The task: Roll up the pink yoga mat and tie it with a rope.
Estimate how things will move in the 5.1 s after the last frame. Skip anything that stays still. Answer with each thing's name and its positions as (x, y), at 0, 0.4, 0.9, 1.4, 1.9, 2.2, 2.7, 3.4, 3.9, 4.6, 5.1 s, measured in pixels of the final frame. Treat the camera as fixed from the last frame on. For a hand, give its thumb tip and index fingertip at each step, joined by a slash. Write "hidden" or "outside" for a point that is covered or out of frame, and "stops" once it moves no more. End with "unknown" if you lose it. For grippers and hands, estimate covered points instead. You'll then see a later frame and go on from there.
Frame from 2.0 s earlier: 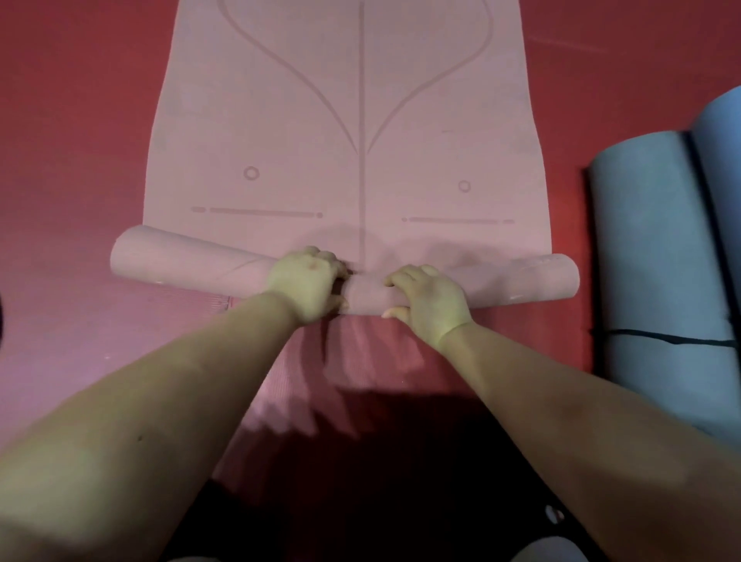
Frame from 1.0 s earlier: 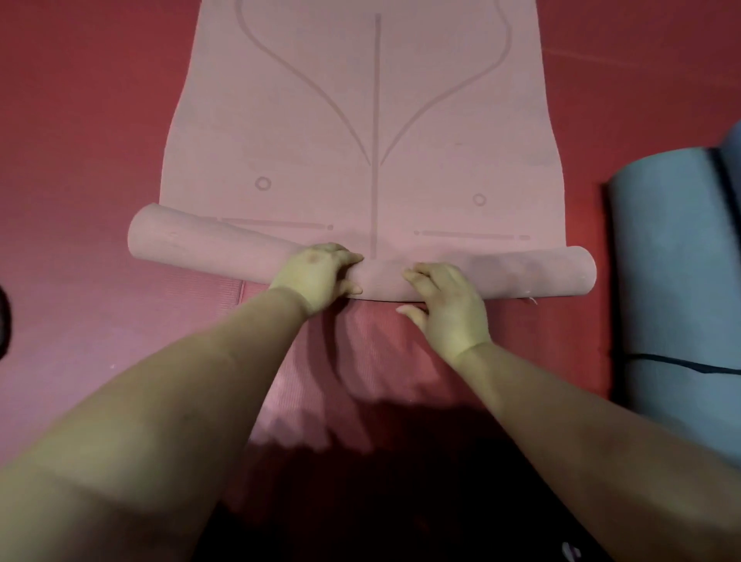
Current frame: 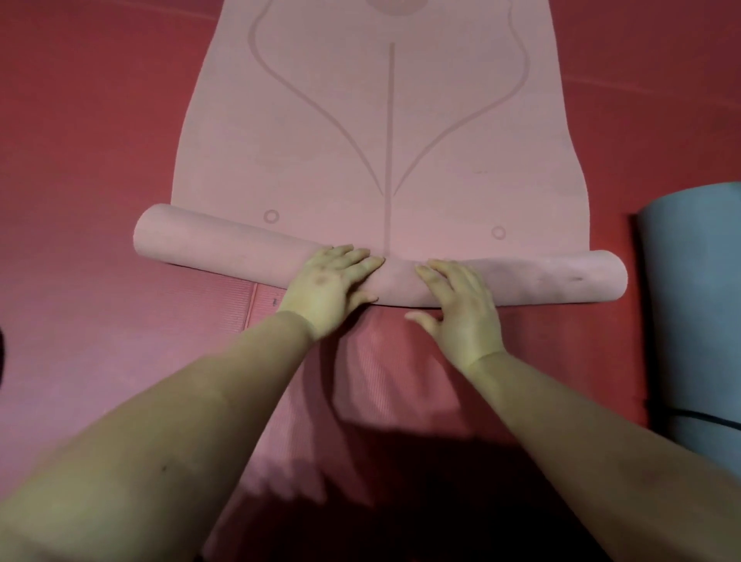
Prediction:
pink yoga mat: (384, 156) (386, 140) (389, 123) (392, 135) (391, 235) (389, 230) (392, 198) (401, 187) (399, 169) (402, 110) (405, 97)
left hand: (376, 296)/(372, 265) (377, 271)/(374, 243) (384, 239)/(374, 210) (392, 270)/(378, 236) (399, 419)/(395, 358) (399, 391)/(388, 338) (388, 365)/(389, 328) (404, 356)/(382, 320) (399, 302)/(378, 275) (402, 237)/(386, 201) (393, 227)/(385, 178)
right hand: (409, 318)/(420, 273) (409, 282)/(423, 250) (405, 236)/(415, 207) (408, 265)/(414, 233) (416, 412)/(422, 363) (409, 403)/(420, 367) (417, 346)/(422, 313) (419, 327)/(429, 294) (415, 293)/(430, 263) (413, 244)/(429, 203) (412, 227)/(430, 175)

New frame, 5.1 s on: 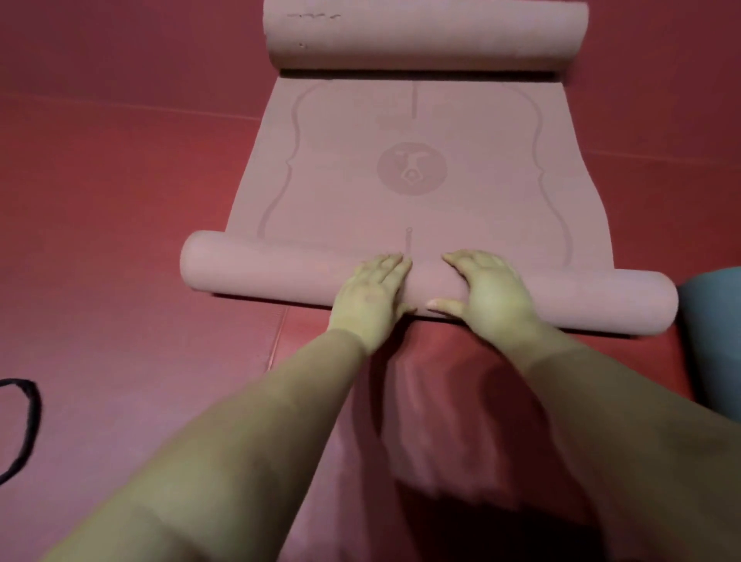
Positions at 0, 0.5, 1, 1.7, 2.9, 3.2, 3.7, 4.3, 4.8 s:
pink yoga mat: (417, 185) (417, 195) (401, 342) (392, 324) (399, 249) (404, 230) (404, 223) (389, 370) (373, 458)
left hand: (407, 305)/(399, 258) (415, 319)/(408, 279) outside/(412, 479) (417, 540)/(399, 476) (399, 362)/(393, 323) (411, 331)/(393, 286) (415, 308)/(404, 247) (418, 544)/(389, 439) outside/(393, 494)
right hand: (426, 306)/(445, 254) (436, 318)/(447, 268) outside/(446, 473) (429, 468)/(446, 440) (434, 342)/(447, 311) (428, 305)/(448, 270) (428, 311)/(441, 253) (439, 521)/(444, 428) outside/(451, 549)

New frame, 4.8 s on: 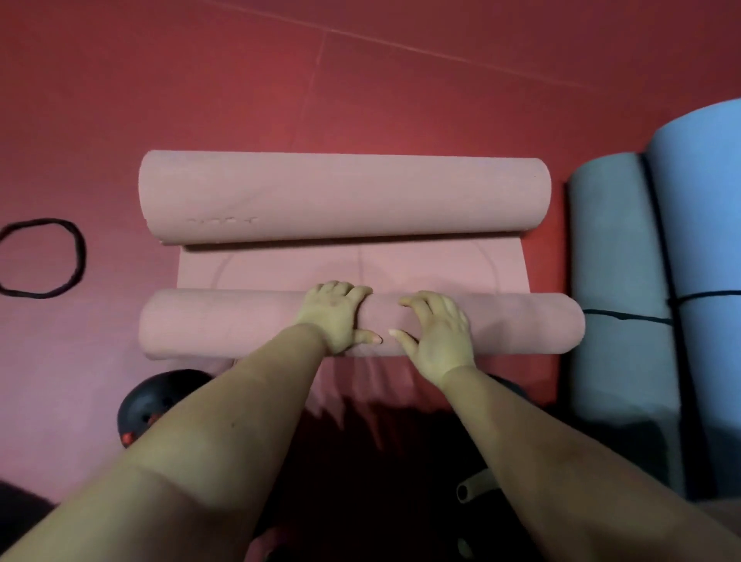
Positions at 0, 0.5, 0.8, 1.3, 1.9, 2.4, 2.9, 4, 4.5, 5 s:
pink yoga mat: (357, 257) (356, 242) (358, 235) (362, 233) (360, 227) (363, 207) (359, 190) (364, 182) (359, 174) (359, 161)
left hand: (381, 333)/(368, 285) (366, 275)/(356, 265) (364, 265)/(355, 251) (357, 239)/(345, 234) (346, 218)/(311, 186) (364, 232)/(335, 197) (367, 185)/(335, 159) (353, 179)/(345, 175) (361, 170)/(337, 140) (369, 171)/(344, 136)
right hand: (394, 337)/(404, 308) (384, 286)/(393, 254) (382, 272)/(387, 256) (371, 273)/(389, 249) (372, 272)/(390, 250) (371, 214)/(387, 205) (381, 190)/(389, 161) (377, 177)/(391, 145) (377, 183)/(392, 149) (379, 166)/(388, 134)

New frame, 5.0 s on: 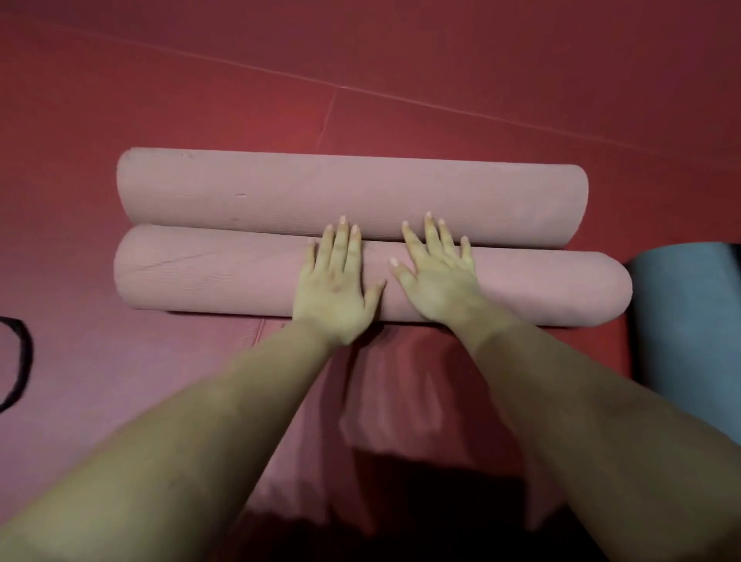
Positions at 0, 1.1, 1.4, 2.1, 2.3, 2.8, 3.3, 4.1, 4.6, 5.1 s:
pink yoga mat: (370, 255) (377, 331) (361, 443) (361, 443) (364, 437) (352, 411) (362, 386) (349, 329) (350, 302) (355, 279)
left hand: (382, 274)/(352, 225) (383, 398)/(371, 311) (367, 536)/(361, 420) (372, 455)/(342, 387) (362, 421)/(330, 371) (326, 304)/(301, 277) (371, 395)/(333, 341) (368, 325)/(335, 274) (378, 296)/(329, 243) (360, 274)/(331, 232)
right hand: (395, 259)/(407, 218) (404, 399)/(401, 324) (392, 530)/(390, 435) (386, 489)/(389, 412) (388, 472)/(390, 385) (384, 455)/(400, 413) (380, 368)/(407, 298) (377, 347)/(397, 298) (388, 308)/(402, 265) (384, 253)/(401, 219)

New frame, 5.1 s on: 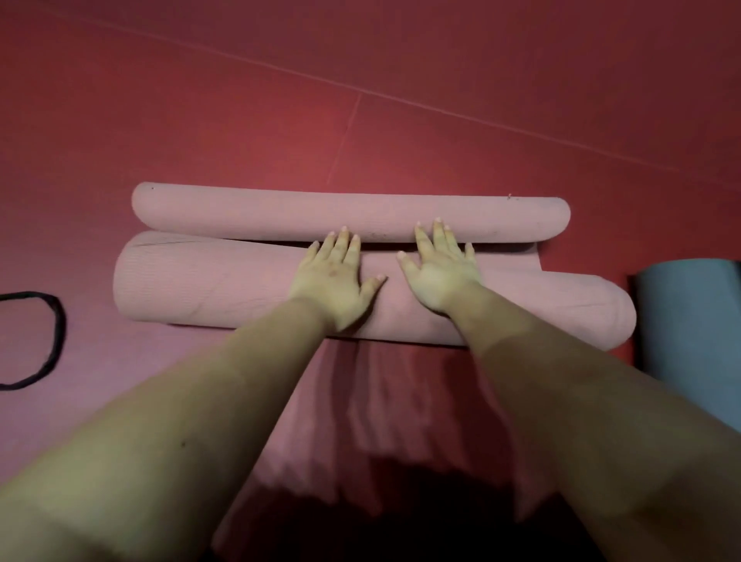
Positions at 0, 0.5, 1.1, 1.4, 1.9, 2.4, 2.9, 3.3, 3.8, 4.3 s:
pink yoga mat: (373, 276) (373, 252) (376, 227) (377, 230) (378, 288) (371, 469) (375, 435) (379, 398) (376, 353) (383, 315)
left hand: (380, 271)/(353, 230) (382, 232)/(352, 193) (383, 200)/(358, 168) (392, 237)/(374, 185) (363, 327)/(371, 246) (351, 529)/(367, 413) (362, 468)/(358, 402) (389, 405)/(374, 351) (390, 325)/(381, 287) (387, 292)/(379, 252)
right hand: (402, 252)/(420, 221) (397, 214)/(419, 194) (395, 188)/(414, 163) (385, 249)/(397, 195) (393, 331)/(397, 256) (389, 534)/(399, 427) (402, 461)/(413, 420) (408, 381)/(419, 367) (395, 364)/(416, 316) (392, 357)/(419, 276)

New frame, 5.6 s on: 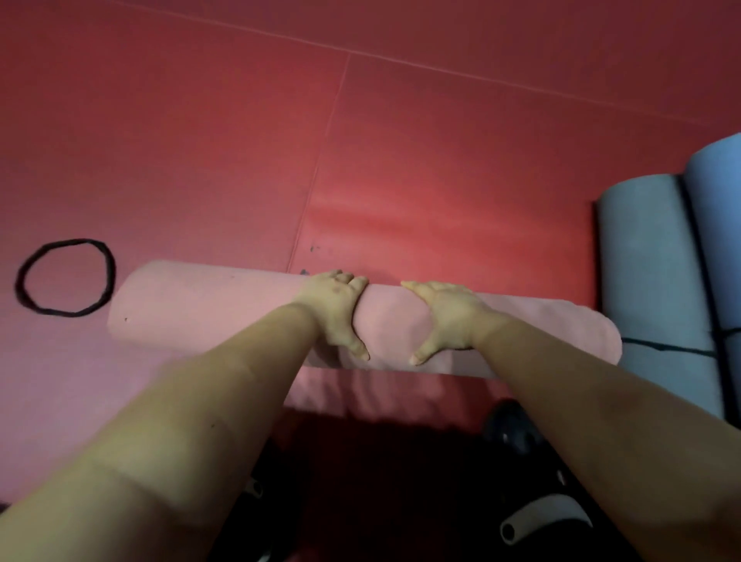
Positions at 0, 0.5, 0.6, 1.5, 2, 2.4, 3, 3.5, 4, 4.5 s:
pink yoga mat: (370, 324) (375, 279) (378, 272) (336, 7) outside outside hidden hidden hidden hidden
left hand: (368, 354)/(366, 280) (362, 268)/(359, 253) (362, 251)/(360, 237) (430, 46)/(308, 70) (545, 226)/outside unknown
right hand: (413, 360)/(403, 278) (395, 295)/(413, 245) (391, 308)/(413, 235) (398, 196)/(478, 67) (563, 95)/outside (481, 148)/outside unknown

